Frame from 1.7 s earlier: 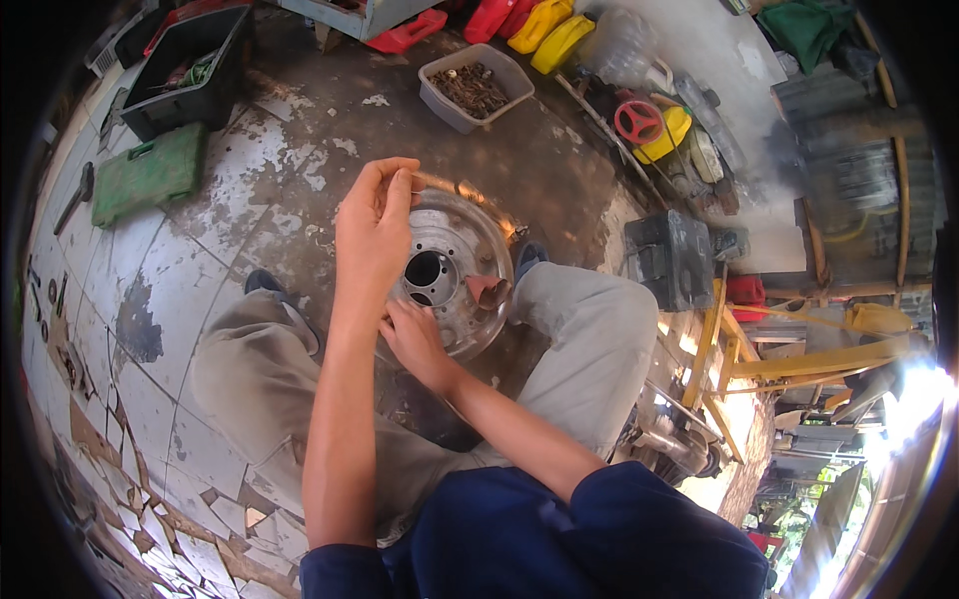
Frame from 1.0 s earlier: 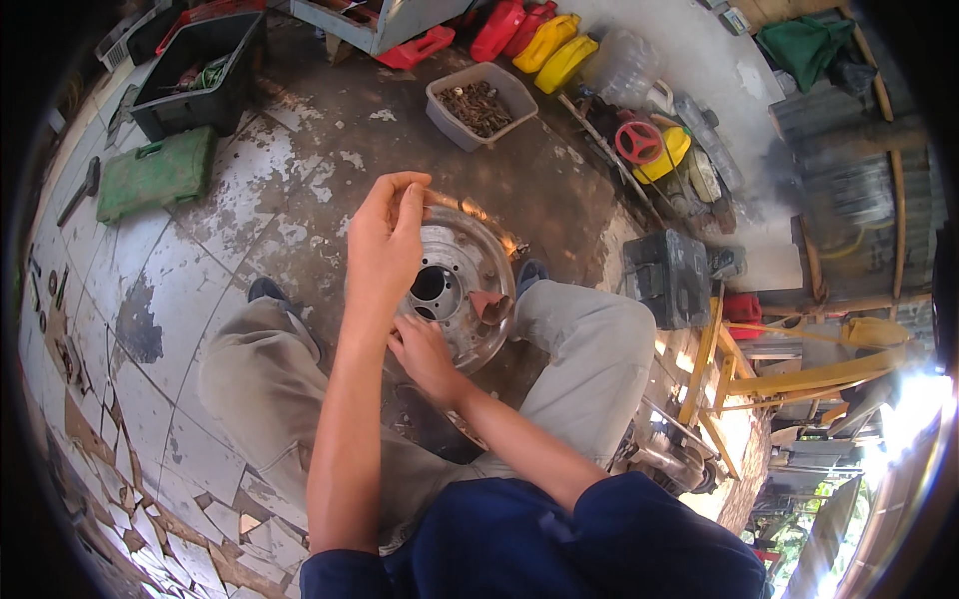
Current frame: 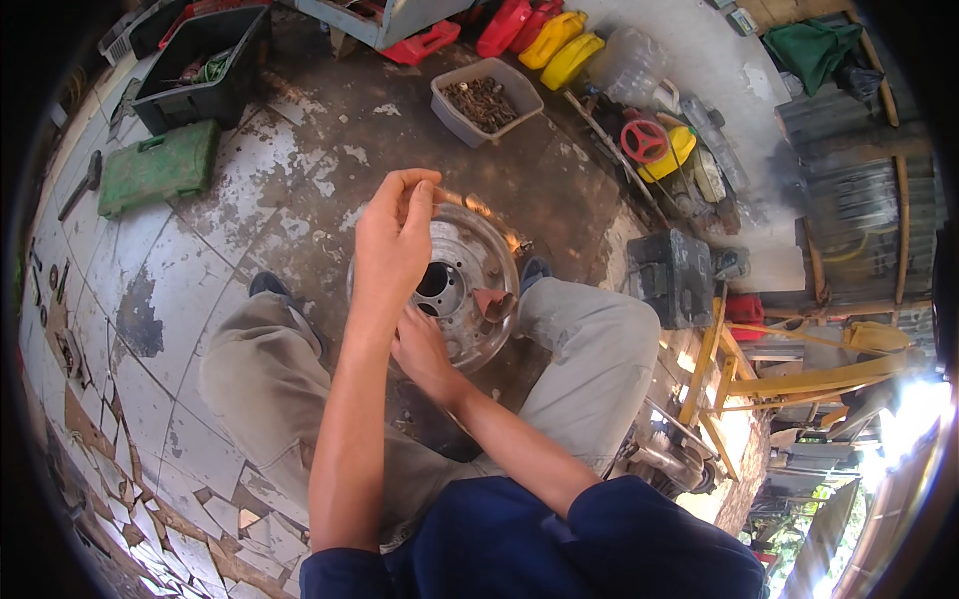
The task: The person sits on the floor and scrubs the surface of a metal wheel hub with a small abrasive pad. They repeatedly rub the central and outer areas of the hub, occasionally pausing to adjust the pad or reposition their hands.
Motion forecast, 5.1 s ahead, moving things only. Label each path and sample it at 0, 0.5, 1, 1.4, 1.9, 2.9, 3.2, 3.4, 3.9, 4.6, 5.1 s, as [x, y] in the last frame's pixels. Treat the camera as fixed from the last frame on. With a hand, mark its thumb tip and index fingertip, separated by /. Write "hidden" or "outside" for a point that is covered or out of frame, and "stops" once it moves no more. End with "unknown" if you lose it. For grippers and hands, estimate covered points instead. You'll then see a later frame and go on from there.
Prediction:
brown folded sandpaper strip: hidden hidden hidden hidden hidden hidden hidden [436, 258] [465, 265] [397, 314] [396, 304]
right hand: [387, 329]/[388, 322] [386, 326]/[389, 320] [386, 329]/[387, 322] [384, 329]/[386, 322] [386, 329]/[389, 323] [383, 331]/[383, 330] [434, 284]/[434, 279] [444, 263]/[446, 258] [477, 280]/[481, 272] [398, 322]/[396, 314] [399, 307]/[393, 299]

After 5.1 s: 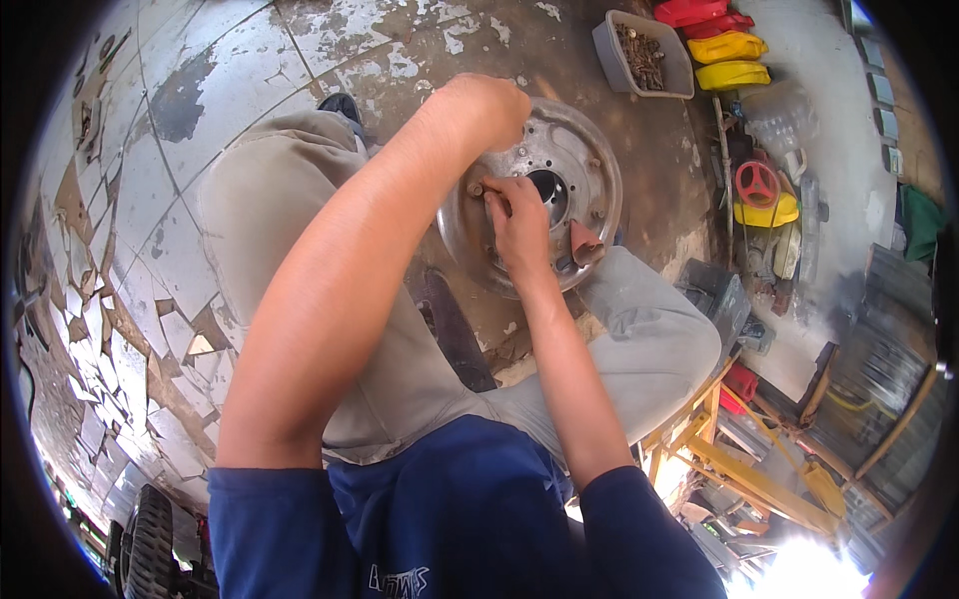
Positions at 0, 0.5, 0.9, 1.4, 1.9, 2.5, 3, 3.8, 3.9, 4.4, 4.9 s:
left hand: [508, 135]/[502, 121] [526, 142]/[517, 124] [527, 141]/[518, 122] [538, 143]/[531, 123] [545, 144]/[539, 126] [560, 152]/[560, 128] [553, 154]/[550, 130] [545, 151]/[538, 133] [546, 151]/[538, 133] [546, 147]/[537, 135] [555, 150]/[542, 136]
right hand: [490, 194]/[488, 183] [485, 179]/[480, 171] [487, 180]/[480, 173] [494, 187]/[489, 181] [482, 186]/[480, 180] [474, 180]/[472, 174] [477, 187]/[478, 181] [480, 181]/[478, 175] [486, 185]/[484, 178] stops

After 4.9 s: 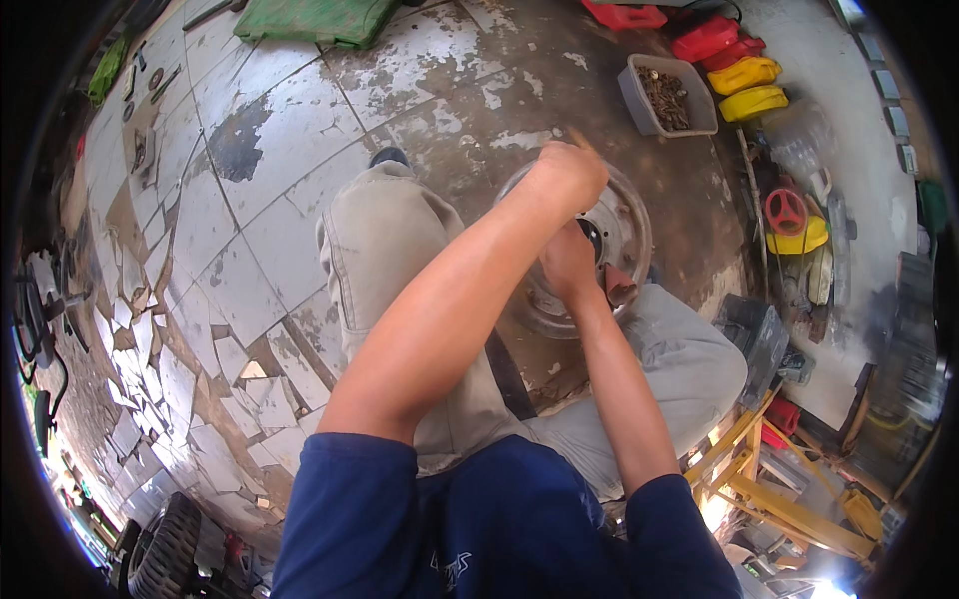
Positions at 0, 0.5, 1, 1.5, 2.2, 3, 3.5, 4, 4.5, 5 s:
left hand: [586, 200]/[574, 188] [580, 195]/[572, 182] [580, 198]/[572, 184] [581, 198]/[574, 180] [566, 192]/[572, 188] stops
right hand: [532, 230]/[528, 220] [538, 238]/[537, 232] [534, 234]/[531, 227] [526, 228]/[525, 223] [531, 231]/[530, 226] [525, 266]/[525, 261] [534, 225]/[535, 220] [523, 225]/[524, 223] [521, 255]/[521, 258] [523, 264]/[524, 254]

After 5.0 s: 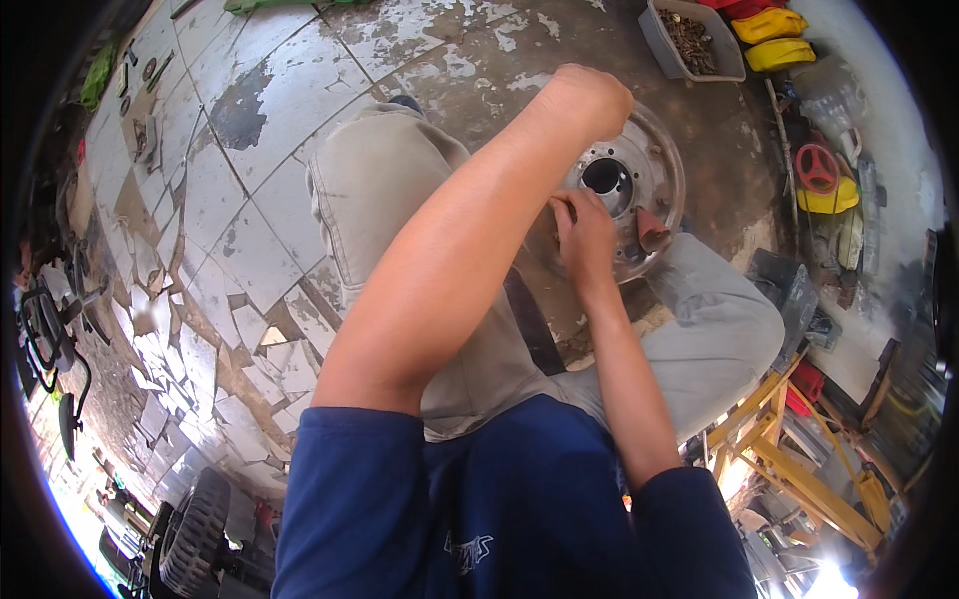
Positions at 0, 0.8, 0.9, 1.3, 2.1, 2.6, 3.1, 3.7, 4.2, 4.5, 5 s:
brown folded sandpaper strip: hidden [560, 208] [560, 211] [557, 206] [549, 195] [538, 208] [584, 210] [688, 146] [674, 149] [673, 156] [678, 166]
left hand: [600, 126]/[599, 119] [596, 123]/[601, 121] [609, 130]/[601, 118] [604, 131]/[597, 117] [599, 130]/[597, 115] [602, 133]/[600, 110] [601, 129]/[595, 113] [682, 138]/[672, 133] [657, 139]/[650, 138] [659, 145]/[652, 133] [659, 146]/[660, 136]
right hand: [549, 207]/[551, 197] [551, 203]/[553, 197] [552, 203]/[555, 200] [539, 199]/[545, 201] [542, 193]/[543, 193] [540, 208]/[545, 205] [589, 204]/[589, 198] [708, 152]/[702, 140] [695, 166]/[694, 143] [701, 167]/[701, 138] [703, 177]/[706, 159]

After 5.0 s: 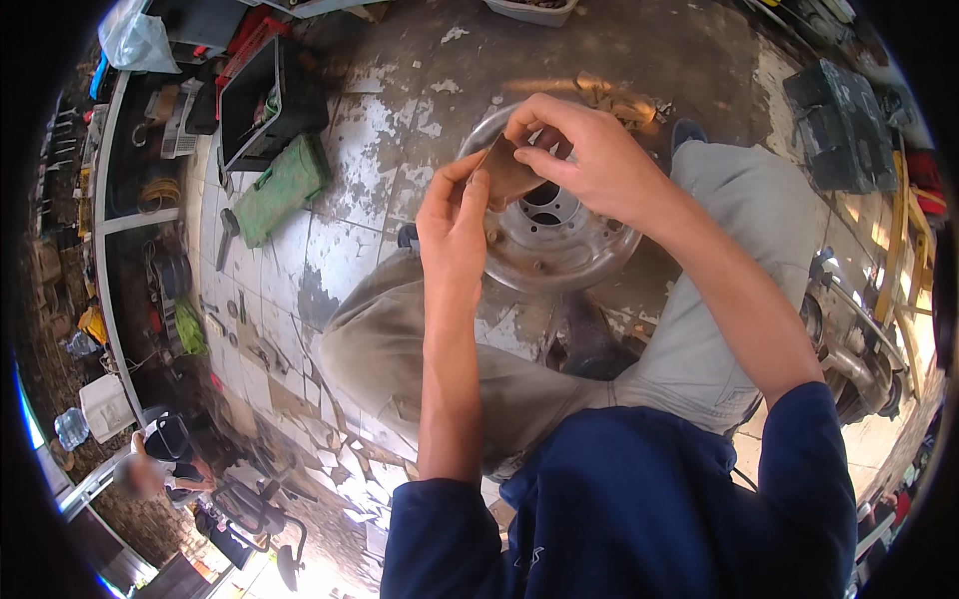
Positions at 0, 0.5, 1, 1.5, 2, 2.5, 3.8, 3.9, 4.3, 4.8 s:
brown folded sandpaper strip: [508, 169] [525, 166] [526, 164] [532, 168] [542, 179] [543, 196] [547, 208] [548, 209] [548, 207] [541, 203]
left hand: [479, 174]/[484, 157] [491, 174]/[499, 157] [485, 175]/[492, 156] [476, 177]/[482, 157] [483, 192]/[497, 173] [498, 195]/[497, 180] [514, 207]/[511, 191] [514, 209]/[510, 192] [513, 208]/[510, 190] [503, 202]/[499, 188]
right hand: [526, 157]/[516, 140] [549, 151]/[546, 134] [559, 141]/[553, 135] [567, 135]/[550, 132] [569, 146]/[554, 148] [567, 173]/[564, 172] [572, 188]/[561, 178] [572, 188]/[562, 178] [572, 186]/[561, 176] [564, 184]/[556, 180]

